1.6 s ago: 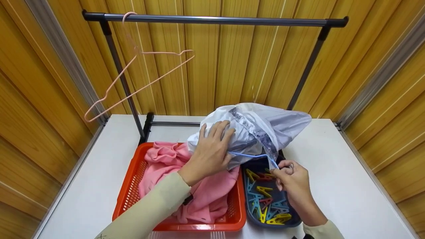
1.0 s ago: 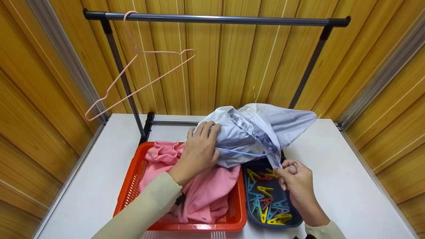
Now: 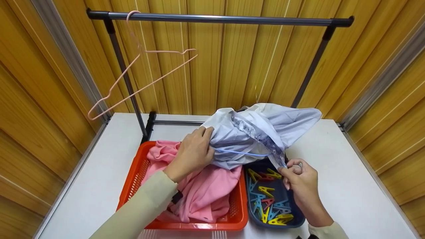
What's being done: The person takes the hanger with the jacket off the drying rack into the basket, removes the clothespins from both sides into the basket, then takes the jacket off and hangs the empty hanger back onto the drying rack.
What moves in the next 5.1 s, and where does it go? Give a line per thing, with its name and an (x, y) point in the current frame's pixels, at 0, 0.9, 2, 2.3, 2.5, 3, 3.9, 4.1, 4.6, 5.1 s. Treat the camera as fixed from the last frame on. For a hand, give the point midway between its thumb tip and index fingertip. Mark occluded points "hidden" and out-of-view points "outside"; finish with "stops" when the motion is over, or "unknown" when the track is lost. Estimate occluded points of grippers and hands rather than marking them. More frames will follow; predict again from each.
light grey-white jacket: (259, 131) (259, 131) (257, 134) (255, 134) (256, 134) (253, 136) (249, 140) (249, 140) (246, 141) (243, 140)
light blue wire hanger: (254, 155) (253, 154) (252, 164) (251, 164) (252, 162) (249, 162) (249, 148) (246, 146) (235, 142) (223, 141)
left hand: (215, 139) (219, 141) (209, 148) (215, 143) (224, 145) (226, 151) (218, 148) (215, 147) (202, 146) (189, 146)
right hand: (287, 170) (288, 170) (291, 173) (287, 171) (285, 169) (284, 165) (281, 145) (272, 145) (270, 141) (278, 144)

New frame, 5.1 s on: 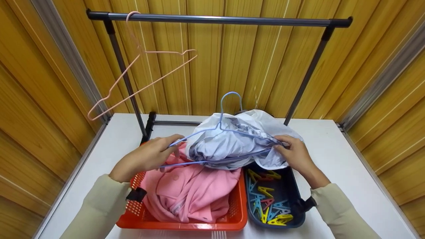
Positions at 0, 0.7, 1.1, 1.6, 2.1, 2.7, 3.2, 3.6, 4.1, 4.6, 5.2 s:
light grey-white jacket: (242, 140) (244, 142) (245, 142) (246, 144) (251, 143) (255, 142) (258, 145) (256, 144) (248, 144) (246, 144) (251, 145)
light blue wire hanger: (222, 141) (223, 133) (236, 116) (246, 98) (255, 80) (273, 65) (275, 69) (279, 72) (272, 75) (276, 73) (276, 73)
left hand: (188, 146) (193, 140) (210, 133) (228, 123) (245, 109) (263, 96) (269, 95) (275, 106) (253, 114) (214, 152) (228, 149)
right hand: (278, 144) (286, 152) (283, 158) (283, 154) (283, 159) (278, 161) (279, 171) (273, 170) (278, 158) (290, 151) (275, 156)

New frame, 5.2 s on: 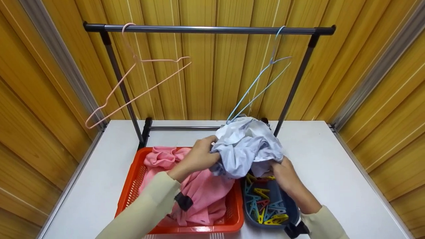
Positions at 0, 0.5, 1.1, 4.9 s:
light grey-white jacket: (246, 147) (248, 143) (249, 149) (186, 167)
left hand: (224, 152) (256, 157) (257, 163) unknown
right hand: (268, 158) (246, 169) (257, 161) (217, 151)

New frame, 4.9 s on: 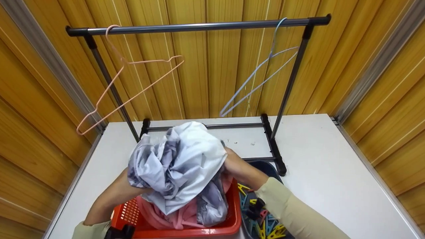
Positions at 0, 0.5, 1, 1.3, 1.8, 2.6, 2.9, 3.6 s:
light grey-white jacket: (181, 169) (173, 172) (180, 179) (182, 181) (185, 183) (188, 176) stops
right hand: (211, 152) (226, 147) (198, 169) (204, 180) (202, 185) (203, 176) unknown

